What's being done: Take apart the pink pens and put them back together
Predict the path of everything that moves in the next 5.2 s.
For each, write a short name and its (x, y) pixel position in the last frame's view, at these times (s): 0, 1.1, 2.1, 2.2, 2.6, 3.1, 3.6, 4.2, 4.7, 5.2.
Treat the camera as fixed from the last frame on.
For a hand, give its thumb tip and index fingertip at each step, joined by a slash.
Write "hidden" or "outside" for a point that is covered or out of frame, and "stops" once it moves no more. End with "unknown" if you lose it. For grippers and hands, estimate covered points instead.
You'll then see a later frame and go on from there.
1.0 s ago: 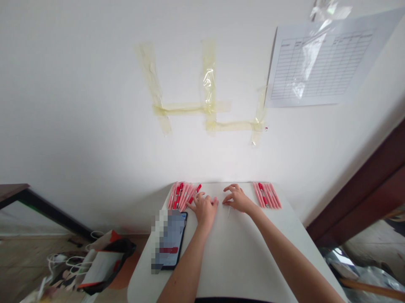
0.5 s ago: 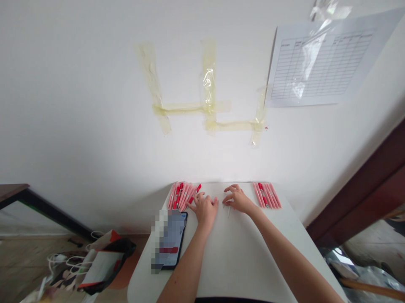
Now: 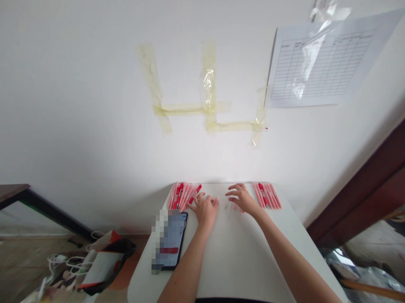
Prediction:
white ink refill: (230, 206) (230, 206) (230, 206) (230, 206) (230, 206) (231, 206) (227, 205) (232, 201) (242, 202) (234, 204)
left hand: (215, 200)/(213, 202) (206, 218)/(211, 210) (227, 211)/(230, 207) (227, 211)/(230, 207) (224, 211)/(226, 208) (220, 215)/(225, 212) (220, 215)/(223, 216) (226, 216)/(225, 215) (226, 216)/(228, 216) (222, 211)/(224, 211)
right hand: (230, 199)/(225, 197) (258, 208)/(252, 205) (259, 209)/(253, 207) (259, 209)/(253, 207) (254, 204)/(247, 200) (235, 198)/(231, 200) (234, 196)/(231, 200) (245, 194)/(240, 195) (254, 198)/(250, 198) (249, 202)/(244, 202)

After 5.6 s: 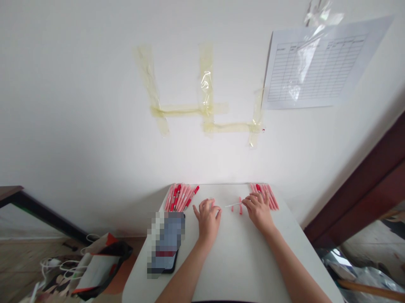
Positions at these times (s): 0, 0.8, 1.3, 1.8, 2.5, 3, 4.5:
white ink refill: (232, 205) (230, 207) (231, 208) (231, 206) (234, 203) (232, 203) (221, 197)
left hand: (218, 212)/(221, 211) (218, 213)/(221, 212) (221, 213)/(224, 213) (218, 211)/(219, 203) (211, 210)/(213, 208) stops

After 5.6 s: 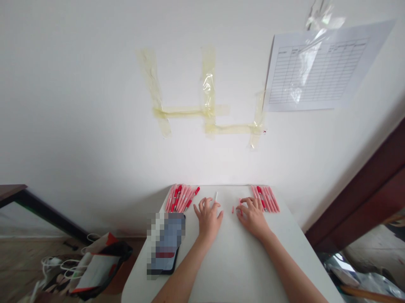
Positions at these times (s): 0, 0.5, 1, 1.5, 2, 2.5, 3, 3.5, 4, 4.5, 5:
left hand: (220, 213)/(220, 207) (232, 212)/(230, 211) (230, 211)/(230, 211) (226, 212)/(227, 212) (227, 211)/(229, 211) (227, 212)/(229, 211) (228, 212)/(229, 212) (228, 212)/(229, 212) (228, 212)/(229, 212) (230, 214)/(230, 213) (228, 213)/(228, 209)
right hand: (240, 212)/(237, 209) (241, 209)/(238, 207) (246, 206)/(242, 203) (243, 207)/(239, 201) (240, 209)/(234, 205) (239, 210)/(233, 206) (239, 210)/(233, 206) (239, 209)/(233, 206) (240, 210)/(233, 205) (235, 212)/(233, 212) (236, 212)/(233, 212)

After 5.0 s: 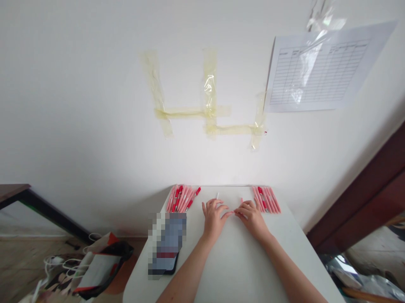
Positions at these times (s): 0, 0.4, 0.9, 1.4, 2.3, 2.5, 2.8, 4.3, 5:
pink pen front barrel: hidden (215, 206) (218, 206) (223, 208) (224, 208) (224, 208) (224, 208) hidden hidden
white ink refill: (218, 196) (217, 198) (224, 199) (232, 204) (234, 206) (234, 206) (234, 206) (225, 199) (225, 199)
small pink pen plunger: (232, 212) (241, 205) (244, 203) (243, 203) (242, 204) (242, 204) (243, 204) (235, 212) (230, 211)
left hand: (229, 213)/(229, 210) (215, 209)/(214, 206) (216, 209)/(217, 209) (220, 210)/(222, 208) (221, 211)/(223, 209) (220, 211)/(223, 209) (221, 211)/(223, 209) (233, 215)/(234, 214) (229, 213)/(230, 214)
right hand: (237, 212)/(234, 213) (245, 207)/(243, 206) (247, 205)/(245, 203) (247, 205)/(245, 203) (246, 206)/(244, 205) (246, 206)/(244, 205) (246, 206)/(244, 205) (238, 213)/(236, 211) (248, 210)/(239, 207)

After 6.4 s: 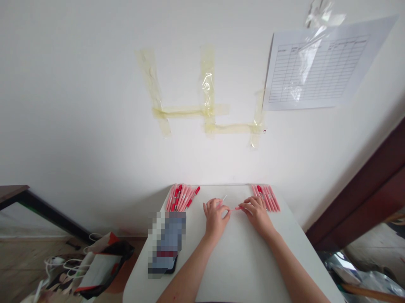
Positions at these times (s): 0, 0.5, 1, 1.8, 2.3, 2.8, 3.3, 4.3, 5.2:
pink pen front barrel: hidden hidden (218, 204) (220, 205) (221, 204) (222, 204) (226, 206) stops
white ink refill: (225, 198) (225, 198) (225, 198) (227, 201) (232, 203) (232, 203) hidden hidden hidden
pink pen rear barrel with red clip: (239, 208) (237, 210) (240, 204) (245, 200) (244, 201) (242, 202) (237, 205) stops
left hand: (228, 212)/(230, 212) (229, 212)/(230, 212) (229, 212)/(228, 202) (218, 208)/(219, 206) (217, 207)/(220, 204) (218, 207)/(221, 205) (222, 209)/(225, 207) stops

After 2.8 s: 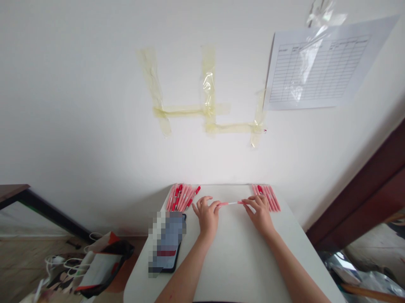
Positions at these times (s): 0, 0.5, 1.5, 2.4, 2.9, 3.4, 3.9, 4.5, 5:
right hand: (246, 205)/(242, 201) (243, 206)/(238, 203) (239, 209)/(238, 206) (241, 207)/(240, 207) (240, 208)/(240, 206) (241, 208)/(240, 205) (241, 207)/(241, 206) (241, 207)/(241, 207) (243, 206)/(243, 209)

